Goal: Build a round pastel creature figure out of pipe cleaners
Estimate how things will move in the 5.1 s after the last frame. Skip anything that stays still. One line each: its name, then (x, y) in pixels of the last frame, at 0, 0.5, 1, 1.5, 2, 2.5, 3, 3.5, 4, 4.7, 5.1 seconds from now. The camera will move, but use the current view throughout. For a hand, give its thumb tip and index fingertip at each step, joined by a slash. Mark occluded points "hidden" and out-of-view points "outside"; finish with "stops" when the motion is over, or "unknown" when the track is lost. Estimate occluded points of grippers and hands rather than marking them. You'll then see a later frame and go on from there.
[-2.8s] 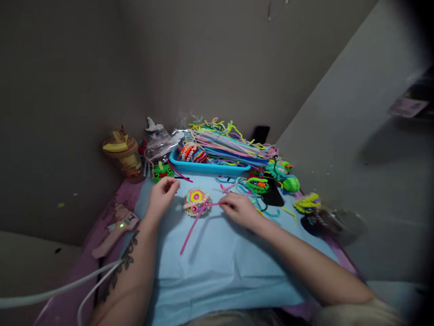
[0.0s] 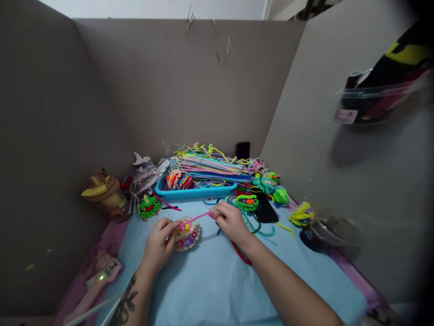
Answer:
bright pink pipe cleaner: (191, 220) (183, 218) (167, 212) (169, 198) (197, 186) (198, 186) (200, 185) (199, 182) (204, 184) (193, 191) (191, 192)
thin pale lavender stick: (214, 214) (213, 208) (201, 189) (189, 187) (194, 180) (192, 179) (192, 180) (193, 178) (195, 177) (197, 181) (198, 181)
left hand: (176, 228)/(182, 225) (198, 213)/(202, 214) (194, 198)/(196, 200) (184, 187)/(190, 186) (195, 188)/(201, 188) (196, 189)/(202, 190) (203, 187)/(206, 192) (198, 182)/(203, 186) (201, 184)/(203, 185) stops
right hand: (213, 212)/(209, 215) (211, 216)/(207, 203) (201, 199)/(196, 188) (198, 197)/(199, 192) (203, 187)/(205, 184) (203, 187)/(200, 184) (208, 187)/(200, 182) (207, 187)/(198, 185) (204, 184)/(204, 183) stops

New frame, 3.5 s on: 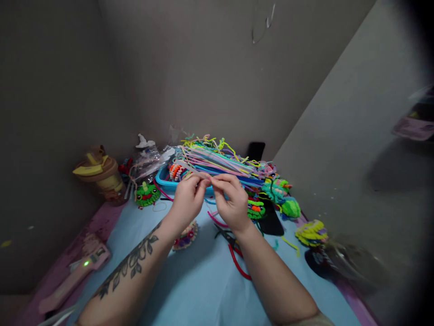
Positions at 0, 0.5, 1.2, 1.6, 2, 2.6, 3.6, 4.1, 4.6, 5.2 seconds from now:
bright pink pipe cleaner: (209, 179) (213, 182) (199, 188) (198, 189) (199, 187) (200, 187) (207, 188) (198, 209) (197, 209) (193, 199)
left hand: (207, 179)/(212, 184) (210, 181)/(212, 183) (215, 183)/(218, 184) (212, 181)/(215, 184) (211, 182)/(217, 184) (207, 180)/(211, 182) (214, 184)/(217, 184) (219, 184)/(218, 186) (216, 180)/(213, 185) (206, 178)/(209, 180)
right hand: (217, 187)/(208, 183) (215, 182)/(214, 181) (221, 183)/(217, 182) (218, 182)/(216, 181) (216, 183)/(214, 184) (212, 183)/(211, 182) (221, 182)/(216, 182) (221, 185)/(211, 183) (218, 192)/(207, 185) (213, 185)/(210, 180)

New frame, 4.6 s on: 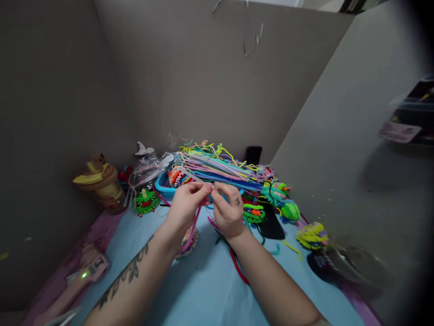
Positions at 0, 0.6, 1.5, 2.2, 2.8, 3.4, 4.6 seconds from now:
bright pink pipe cleaner: (197, 215) (193, 205) (192, 216) (198, 213) (201, 202) (196, 212) (184, 193)
left hand: (214, 185)/(212, 191) (204, 183)/(208, 185) (206, 187)/(209, 188) (211, 189)/(212, 184) (214, 189)/(214, 189) (212, 183)/(210, 192) (205, 188)/(207, 189)
right hand: (217, 197)/(206, 190) (212, 190)/(209, 186) (212, 190)/(208, 191) (215, 189)/(213, 191) (220, 187)/(214, 190) (216, 191)/(211, 192) (214, 194)/(215, 199)

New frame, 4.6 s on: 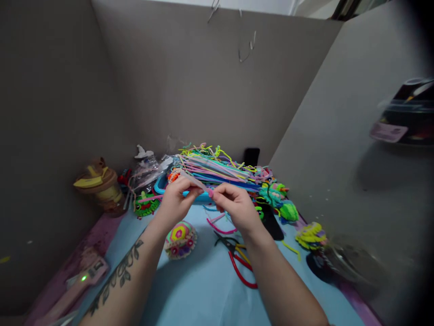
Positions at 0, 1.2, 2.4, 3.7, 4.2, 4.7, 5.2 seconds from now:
bright pink pipe cleaner: (182, 194) (197, 195) (203, 194) (189, 208) (189, 207) (191, 207) (194, 209)
left hand: (202, 188)/(205, 189) (212, 192)/(213, 189) (208, 191)/(208, 190) stops
right hand: (211, 194)/(212, 199) (218, 189)/(214, 189) (211, 194)/(209, 196) (213, 195)/(210, 192) (214, 191)/(214, 195) (213, 194)/(210, 195) (213, 196)/(207, 194)

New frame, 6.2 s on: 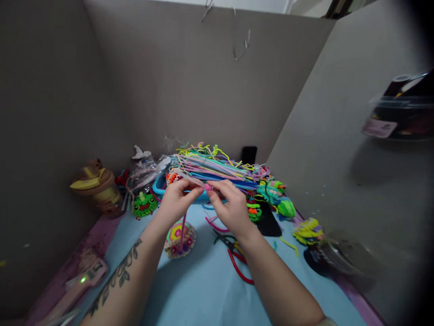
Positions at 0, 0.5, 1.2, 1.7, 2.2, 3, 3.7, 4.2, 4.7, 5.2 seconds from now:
bright pink pipe cleaner: (186, 208) (191, 211) (199, 211) (209, 191) (211, 192) (213, 186) (212, 191) (208, 195) (213, 186) (211, 188)
thin pale lavender stick: (196, 182) (201, 181) (198, 185) (199, 186) (200, 182) (201, 180) (198, 186) (200, 190) (208, 174) (203, 182)
left hand: (204, 188)/(205, 188) (206, 191)/(207, 191) (210, 187)/(209, 196) (206, 190)/(208, 193) (206, 190)/(209, 189) (209, 191)/(208, 195) (209, 187)/(209, 199) (204, 192)/(210, 196) (206, 191)/(208, 193) (205, 191)/(207, 193)
right hand: (210, 191)/(206, 185) (215, 187)/(211, 188) (215, 192)/(210, 194) (209, 195)/(206, 193) (212, 193)/(212, 200) (218, 187)/(214, 188) (216, 193)/(213, 195) (207, 196)/(207, 203) (216, 186)/(215, 194) (215, 187)/(215, 191)

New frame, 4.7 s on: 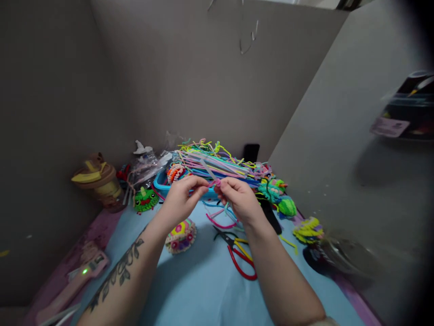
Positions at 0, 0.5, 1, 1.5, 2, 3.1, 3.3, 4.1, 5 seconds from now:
thin pale lavender stick: (210, 171) (205, 179) (202, 180) (197, 182) (198, 182) (205, 176) (204, 177) (201, 183) (205, 174)
left hand: (207, 188)/(209, 189) (206, 188)/(208, 190) (208, 187)/(211, 187) (204, 183)/(205, 187) (205, 188)/(209, 192) (207, 189)/(212, 182) (209, 190)/(214, 184) (206, 185)/(209, 188) (210, 188)/(213, 181)
right hand: (218, 183)/(217, 191) (217, 184)/(216, 188) (217, 186)/(217, 190) (211, 192)/(212, 187) (209, 190)/(203, 193) (218, 183)/(216, 187) (217, 184)/(216, 188) (211, 192)/(214, 189) (219, 182)/(215, 188)

